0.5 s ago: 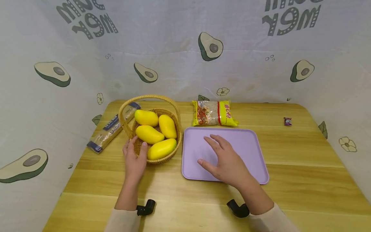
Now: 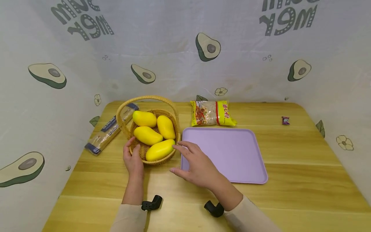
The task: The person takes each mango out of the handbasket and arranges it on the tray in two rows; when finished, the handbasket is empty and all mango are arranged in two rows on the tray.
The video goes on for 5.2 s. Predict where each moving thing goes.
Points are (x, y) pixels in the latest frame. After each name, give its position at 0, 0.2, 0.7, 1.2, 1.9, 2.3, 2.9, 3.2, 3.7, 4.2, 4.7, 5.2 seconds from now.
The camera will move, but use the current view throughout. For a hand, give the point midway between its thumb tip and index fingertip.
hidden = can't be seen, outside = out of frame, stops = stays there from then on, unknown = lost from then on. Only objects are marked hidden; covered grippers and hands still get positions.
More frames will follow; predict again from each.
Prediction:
yellow mango: (160, 150) (160, 150) (158, 151) (157, 151) (157, 151) (156, 151) (156, 142) (162, 142) (179, 161) (201, 147) (200, 139) (193, 135)
right hand: (178, 159) (168, 156) (159, 150) (160, 152) (160, 153) (161, 153) (162, 142) (168, 141) (183, 163) (204, 148) (203, 129) (200, 125)

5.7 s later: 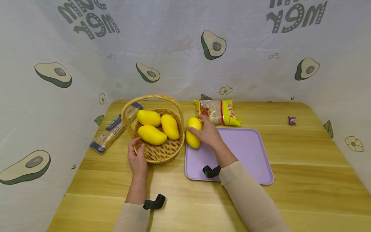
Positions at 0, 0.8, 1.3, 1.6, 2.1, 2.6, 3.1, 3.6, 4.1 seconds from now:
right hand: (200, 122) (200, 122) (201, 122) (203, 119) (187, 143) (160, 143) (151, 131) (149, 133) (151, 135)

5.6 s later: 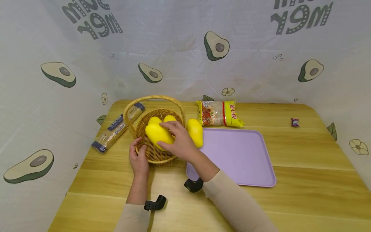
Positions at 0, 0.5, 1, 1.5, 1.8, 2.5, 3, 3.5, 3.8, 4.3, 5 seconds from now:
yellow mango: (159, 136) (182, 153) (218, 137) (237, 135) (238, 136) stops
right hand: (164, 134) (187, 151) (225, 131) (245, 127) (246, 129) (248, 129) (248, 126) (215, 138) (194, 151) (164, 145) (152, 126)

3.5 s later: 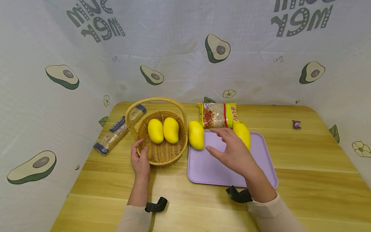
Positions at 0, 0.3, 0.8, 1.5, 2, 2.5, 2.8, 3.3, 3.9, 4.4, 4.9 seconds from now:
yellow mango: (155, 131) (155, 131) (155, 131) (154, 131) (154, 131) (154, 130) (154, 130) (152, 127) (163, 144) (185, 154) (198, 159)
right hand: (216, 139) (196, 153) (165, 146) (154, 127) (155, 127) (156, 130) (156, 131) (155, 128) (167, 145) (189, 157) (203, 161)

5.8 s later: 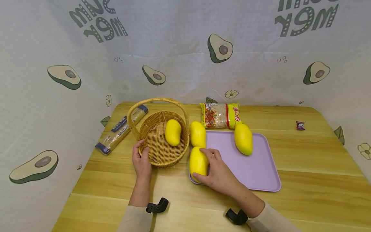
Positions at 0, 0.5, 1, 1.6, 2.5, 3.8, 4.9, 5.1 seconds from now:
yellow mango: (199, 164) (199, 165) (199, 166) (203, 167) (198, 168) (193, 172) stops
right hand: (203, 163) (203, 164) (203, 164) (208, 160) (207, 161) (171, 149) (164, 127) (165, 128)

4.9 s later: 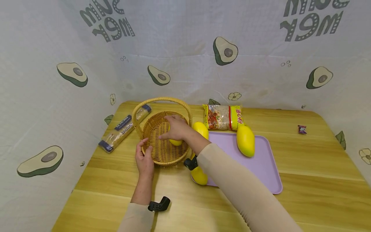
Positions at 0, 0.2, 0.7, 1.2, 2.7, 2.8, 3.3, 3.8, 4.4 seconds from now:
yellow mango: (176, 137) (176, 137) (175, 135) (173, 137) (166, 140) (169, 146) (202, 161) (237, 166) (248, 171)
right hand: (168, 127) (169, 127) (170, 132) (170, 137) (166, 144) (169, 150) (202, 166) (239, 171) (251, 175)

